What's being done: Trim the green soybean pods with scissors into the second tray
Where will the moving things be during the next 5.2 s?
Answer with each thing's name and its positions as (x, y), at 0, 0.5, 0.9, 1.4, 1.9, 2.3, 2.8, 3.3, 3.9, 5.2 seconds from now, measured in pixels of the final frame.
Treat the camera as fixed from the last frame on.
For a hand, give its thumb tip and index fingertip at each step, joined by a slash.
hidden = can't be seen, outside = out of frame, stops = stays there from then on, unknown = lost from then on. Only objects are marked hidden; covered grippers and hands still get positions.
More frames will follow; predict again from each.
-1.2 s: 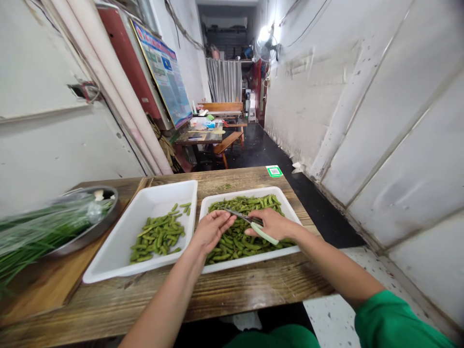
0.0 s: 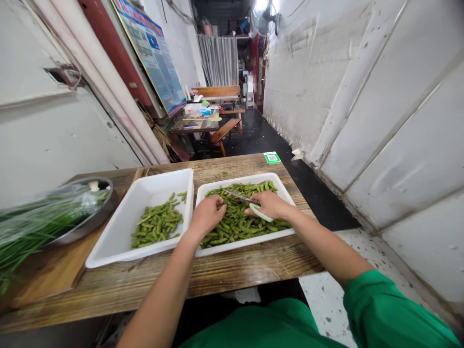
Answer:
scissors with pale green handles: (249, 202) (247, 205) (248, 209) (246, 203) (246, 208) (249, 209) (247, 200) (245, 202) (247, 201) (249, 211)
green soybean pod: (220, 204) (220, 201) (222, 204) (214, 199) (219, 201) (178, 195) hidden hidden hidden hidden
left hand: (225, 206)/(225, 206) (228, 203)/(225, 200) (230, 208)/(226, 204) (218, 197)/(213, 197) (224, 202)/(217, 204) (181, 200)/(178, 195) (217, 194)/(218, 197) (229, 197)/(229, 202) (228, 203)/(225, 200) (208, 201)/(204, 201)
right hand: (245, 214)/(251, 205) (244, 218)/(246, 208) (244, 222)/(249, 216) (242, 214)/(245, 207) (242, 220)/(247, 215) (245, 221)/(252, 216) (244, 211)/(249, 203) (242, 216)/(244, 205) (244, 214)/(248, 207) (245, 223)/(253, 219)

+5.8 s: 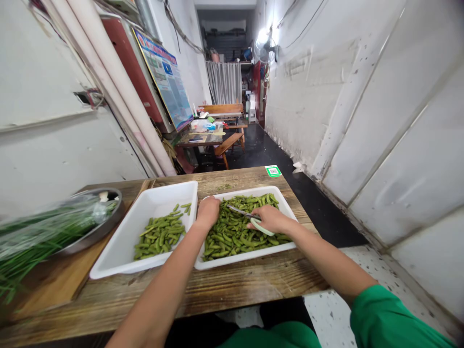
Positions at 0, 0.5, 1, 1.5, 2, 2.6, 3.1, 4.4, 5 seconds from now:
left hand: (221, 207)/(224, 208) (232, 212)/(231, 209) (233, 213)/(231, 210) (229, 216)/(227, 216) (230, 213)/(227, 214) (217, 223)/(218, 227) (212, 205)/(214, 211) (230, 218)/(231, 219) (220, 209)/(216, 207)
right hand: (248, 228)/(253, 220) (245, 229)/(247, 220) (246, 230)/(251, 225) (246, 230)/(251, 223) (245, 230)/(247, 218) (247, 237)/(254, 232) (246, 232)/(249, 217) (245, 234)/(251, 225) (245, 226)/(249, 213)

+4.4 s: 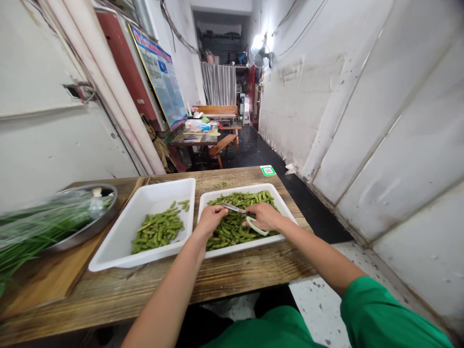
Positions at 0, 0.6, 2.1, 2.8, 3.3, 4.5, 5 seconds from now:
left hand: (229, 211)/(230, 213) (220, 202)/(217, 201) (228, 213)/(228, 215) (217, 217)/(217, 223) (230, 211)/(228, 204) (227, 216)/(227, 210) (226, 208)/(218, 209)
right hand: (244, 225)/(249, 218) (244, 218)/(247, 207) (245, 226)/(251, 223) (246, 224)/(249, 217) (243, 217)/(246, 214) (245, 222)/(250, 219) (244, 221)/(247, 216)

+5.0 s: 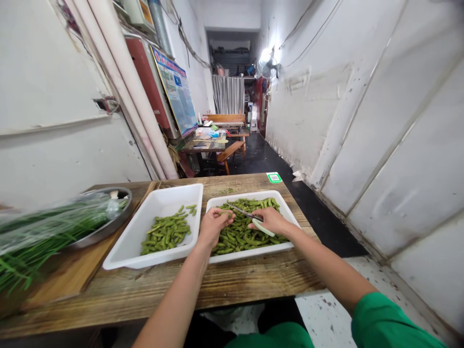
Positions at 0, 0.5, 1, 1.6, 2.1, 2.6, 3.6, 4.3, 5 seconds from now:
green soybean pod: hidden hidden hidden hidden (228, 212) (231, 211) (228, 208) (232, 214) (189, 208)
left hand: (231, 213)/(224, 214) (230, 213)/(230, 208) (233, 217)/(235, 216) (205, 213)/(207, 210) (234, 216)/(232, 217) (238, 213)/(235, 212) (226, 210)/(222, 209) (231, 216)/(229, 216) (192, 215)/(191, 210)

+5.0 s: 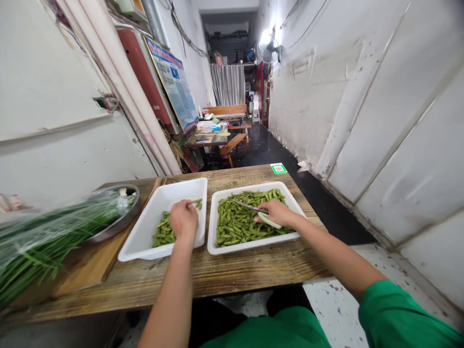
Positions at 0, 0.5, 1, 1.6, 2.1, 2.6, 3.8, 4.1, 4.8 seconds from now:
scissors with pale green handles: (258, 211) (259, 211) (257, 209) (258, 215) (258, 209) (257, 210) (256, 215) (257, 213) (246, 203)
green soybean pod: hidden hidden (235, 203) (235, 211) (233, 210) (228, 202) (233, 213) (192, 207) hidden
left hand: (197, 209)/(196, 204) (232, 211)/(229, 215) (239, 205)/(238, 203) (240, 210)/(240, 212) (235, 208)/(234, 206) (229, 203)/(223, 206) (239, 211)/(238, 212) (196, 212)/(196, 205) (231, 185)/(217, 167)
right hand: (256, 221)/(259, 215) (256, 221)/(259, 215) (253, 220)/(256, 213) (255, 225)/(260, 222) (255, 218)/(258, 214) (253, 219)/(254, 213) (254, 223)/(259, 221) (257, 222)/(260, 217) (247, 210)/(249, 202)

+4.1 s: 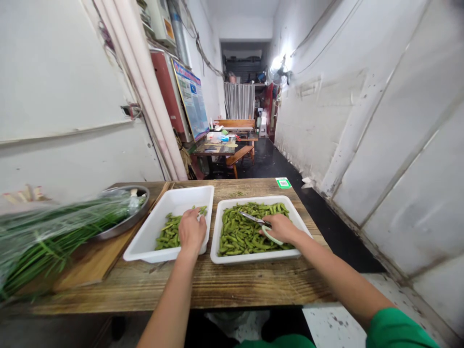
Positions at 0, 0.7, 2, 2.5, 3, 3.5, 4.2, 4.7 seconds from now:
scissors with pale green handles: (262, 224) (252, 213) (253, 213) (253, 213) (252, 213) (253, 213) (253, 213) (258, 203)
left hand: (204, 217)/(204, 209) (238, 194)/(227, 175) (238, 195)/(231, 196) (236, 190)/(230, 195) (237, 190)/(229, 194) (236, 189)/(227, 194) (234, 188)/(227, 194) (229, 183)/(231, 181)
right hand: (261, 232)/(265, 228) (252, 219)/(254, 212) (254, 220)/(253, 210) (255, 219)/(254, 210) (255, 219)/(254, 211) (256, 219)/(254, 212) (255, 219)/(255, 213) (260, 210)/(261, 205)

